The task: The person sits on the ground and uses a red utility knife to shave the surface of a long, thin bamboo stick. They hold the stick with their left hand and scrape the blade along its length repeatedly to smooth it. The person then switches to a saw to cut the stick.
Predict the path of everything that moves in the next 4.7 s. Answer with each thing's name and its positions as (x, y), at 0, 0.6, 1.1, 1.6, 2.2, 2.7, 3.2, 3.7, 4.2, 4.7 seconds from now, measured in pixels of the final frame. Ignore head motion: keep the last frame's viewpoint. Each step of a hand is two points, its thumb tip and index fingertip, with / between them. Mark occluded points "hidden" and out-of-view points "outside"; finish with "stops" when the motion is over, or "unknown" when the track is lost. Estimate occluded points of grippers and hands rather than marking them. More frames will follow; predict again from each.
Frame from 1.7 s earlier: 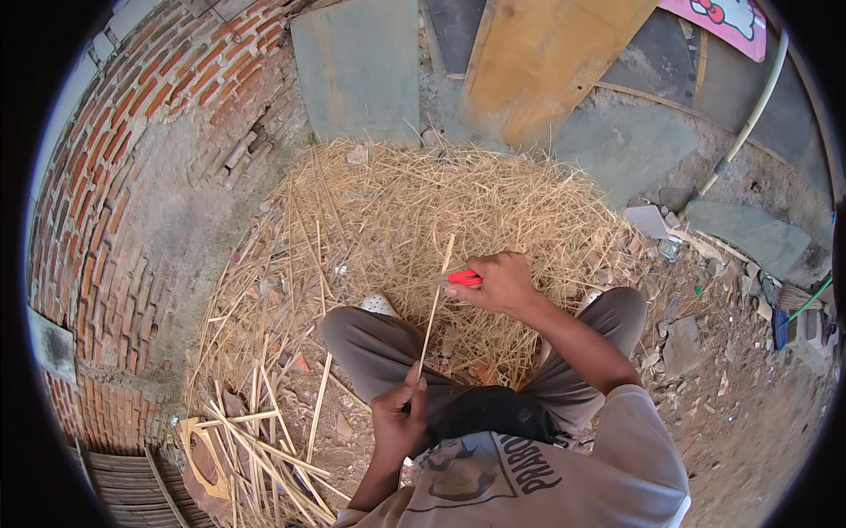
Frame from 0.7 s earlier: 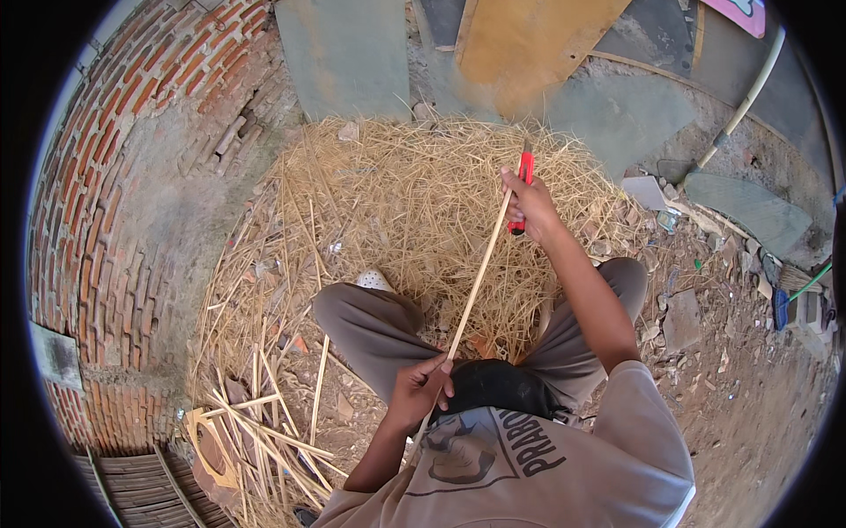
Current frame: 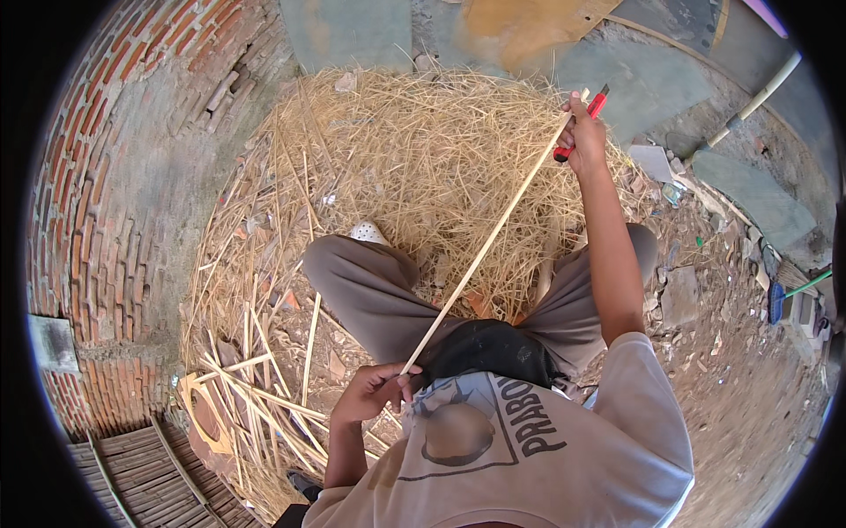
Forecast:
long thin bamboo stick: (490, 239) (434, 170) (445, 162) (468, 184) (448, 170) (471, 200) (439, 300) (489, 184) (466, 208) (452, 205)
red utility knife: (583, 123) (453, 216) (465, 197) (497, 155) (472, 189) (529, 116) (530, 126) (531, 136) (497, 168) (480, 204)
left hand: (401, 379)/(417, 367) (417, 310)/(426, 295) (414, 323)/(419, 307) (413, 356)/(416, 350) (391, 340)/(393, 342) (391, 375)/(392, 384) (385, 403)/(387, 409) (418, 351)/(426, 341) (448, 254)/(467, 245) (435, 273)/(453, 261)
right hand: (573, 93)/(566, 111) (431, 240)/(470, 223) (444, 208)/(483, 198) (466, 171)/(503, 179) (448, 209)/(493, 191) (505, 119)/(542, 127) (624, 83)/(633, 117) (511, 115)/(502, 138) (474, 187)/(496, 175) (458, 226)/(498, 203)

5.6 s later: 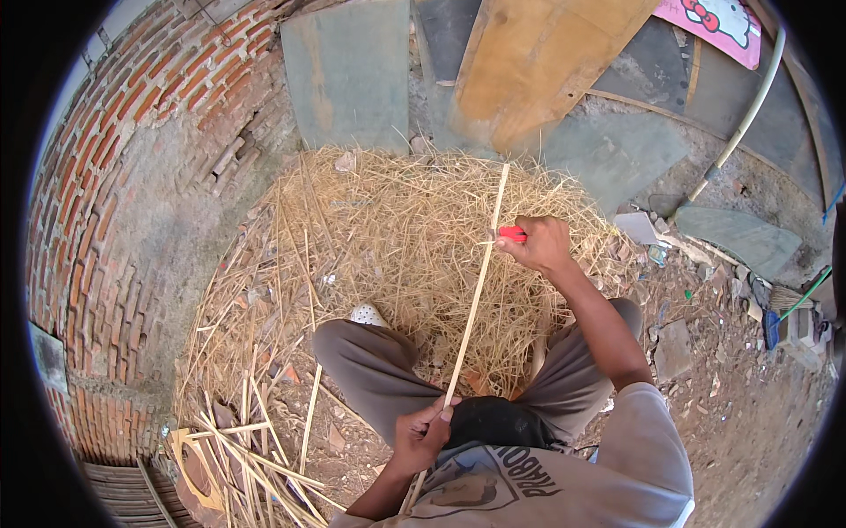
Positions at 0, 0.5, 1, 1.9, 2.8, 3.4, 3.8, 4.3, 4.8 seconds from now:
long thin bamboo stick: (468, 330) (461, 351) (450, 327) (422, 309) (439, 282) (451, 298) (452, 303) (464, 308) (487, 328)
red utility knife: (514, 234) (607, 178) (490, 256) (462, 311) (468, 290) (474, 286) (473, 289) (489, 257) (540, 198)
left hand: (448, 414)/(458, 399) (423, 447)/(433, 434) (430, 419)/(437, 404) (421, 368)/(424, 353) (436, 366)/(437, 348) (449, 365)/(450, 354) (450, 370)/(450, 359) (457, 384)/(458, 373) (462, 415)/(465, 405)
right hand: (490, 243)/(525, 241) (577, 162)/(583, 193) (469, 268)/(499, 261) (442, 333)/(475, 310) (448, 305)/(479, 292) (450, 304)/(487, 287) (454, 301)/(488, 287) (465, 268)/(497, 266) (520, 194)/(533, 208)

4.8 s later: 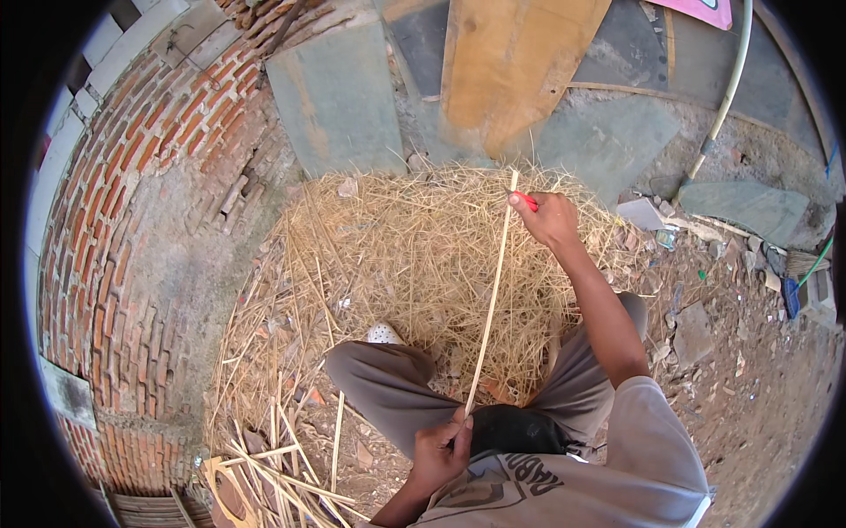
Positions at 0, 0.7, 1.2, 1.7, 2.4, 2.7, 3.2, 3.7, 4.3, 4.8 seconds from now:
long thin bamboo stick: (485, 337) (458, 327) (459, 334) (472, 339) (435, 330) (447, 326) (477, 340) (450, 340) (462, 348) (448, 338)
red utility knife: (526, 202) (484, 268) (484, 263) (506, 220) (458, 314) (474, 274) (516, 213) (474, 276) (499, 240) (479, 267)
left hand: (467, 422)/(470, 413) (454, 404)/(454, 407) (452, 411)/(447, 421) (460, 422)/(455, 437) (434, 372)/(445, 361) (442, 376)/(454, 364) (461, 405)/(476, 394) (441, 395)/(458, 385) (447, 407)/(463, 397) (441, 398)/(458, 390)
right hand: (504, 202)/(523, 212) (464, 282)/(494, 270) (464, 277)/(495, 265) (489, 218)/(518, 226) (443, 339)/(473, 311) (453, 300)/(486, 281) (493, 210)/(516, 227) (454, 293)/(485, 282) (476, 246)/(505, 252) (455, 285)/(490, 271)

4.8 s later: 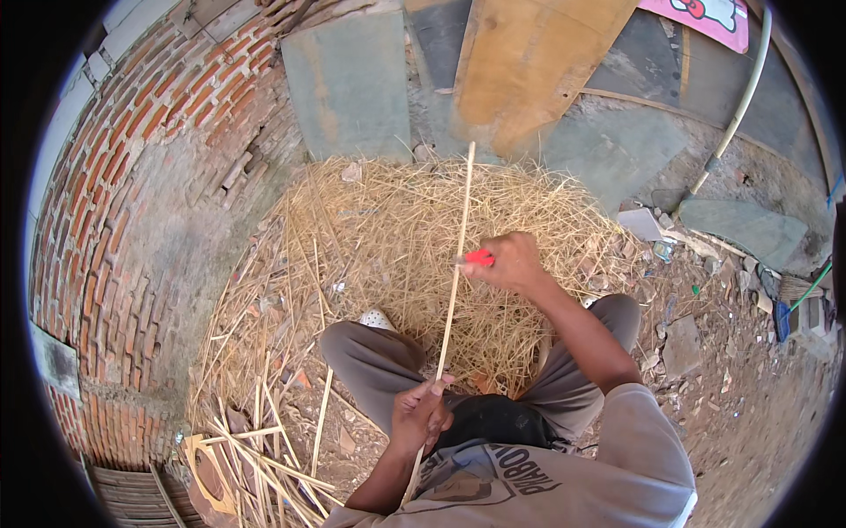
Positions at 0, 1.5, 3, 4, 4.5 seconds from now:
long thin bamboo stick: (448, 323) (466, 324) (317, 263) (319, 297) (368, 320)
red utility knife: (482, 257) (554, 203) (490, 252) (501, 256) (517, 263)
left hand: (436, 384)/(454, 377) (455, 374)/(464, 364) (306, 253)/(308, 240) (240, 306)/(247, 298) (336, 356)/(314, 327)
right hand: (458, 273)/(493, 263) (548, 178)/(534, 183) (468, 263)/(497, 274) (488, 281)/(495, 275) (508, 285)/(523, 276)

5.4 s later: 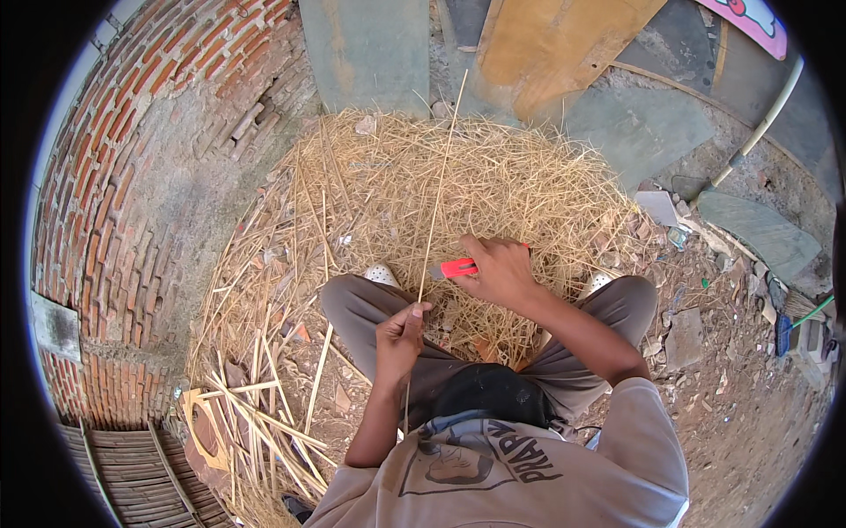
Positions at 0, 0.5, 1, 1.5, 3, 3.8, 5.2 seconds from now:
long thin bamboo stick: (428, 251) (445, 267) (445, 267) (446, 272) (457, 271) (451, 248) (455, 268)
red utility knife: (464, 267) (471, 245) (468, 255) (469, 259) (505, 195) (465, 290) (486, 215)
left hand: (420, 308)/(431, 307) (428, 326)/(438, 328) (416, 351)/(422, 350) (416, 364)/(426, 365) (416, 377)/(423, 375) (435, 334)/(446, 321) (434, 353)/(445, 337)
right hand: (455, 272)/(463, 237) (453, 257)/(486, 248) (450, 266)/(483, 255) (446, 276)/(481, 268) (480, 208)/(516, 210) (446, 312)/(478, 283) (465, 227)/(503, 224)

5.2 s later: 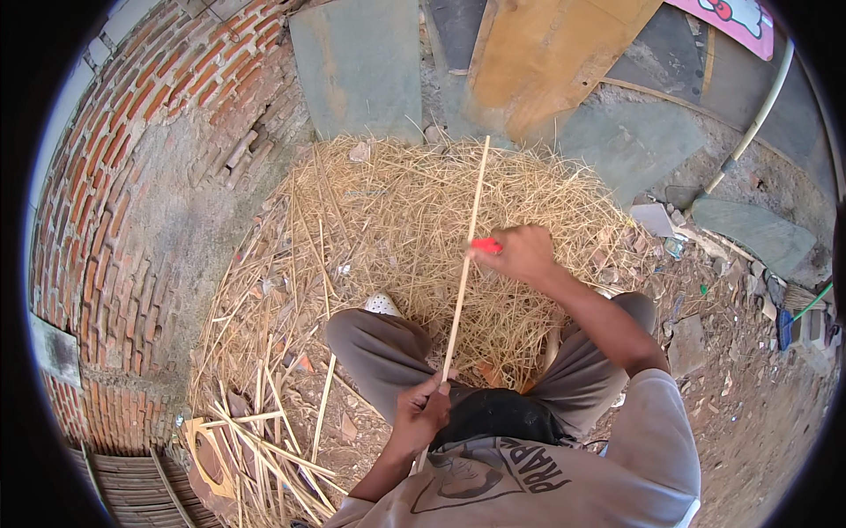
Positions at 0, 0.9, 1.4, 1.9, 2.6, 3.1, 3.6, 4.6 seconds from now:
long thin bamboo stick: (460, 301) (457, 298) (470, 297) (474, 292) (476, 283) (487, 287) (484, 289) (487, 295)
red utility knife: (488, 246) (497, 242) (545, 193) (508, 236) (505, 251) (518, 243) stops
left hand: (444, 385)/(453, 368) (435, 403)/(447, 390) (436, 432)/(446, 416) (444, 417)/(454, 401) (442, 422)/(451, 405) (445, 425)/(457, 409) (445, 430)/(456, 418) (446, 429)/(456, 417)
right hand: (468, 259)/(505, 254) (477, 256)/(511, 249) (523, 189)/(548, 208) (485, 245)/(520, 245) (488, 251)/(516, 249) (495, 253)/(528, 247) (493, 250)/(526, 247) (497, 251)/(530, 253)

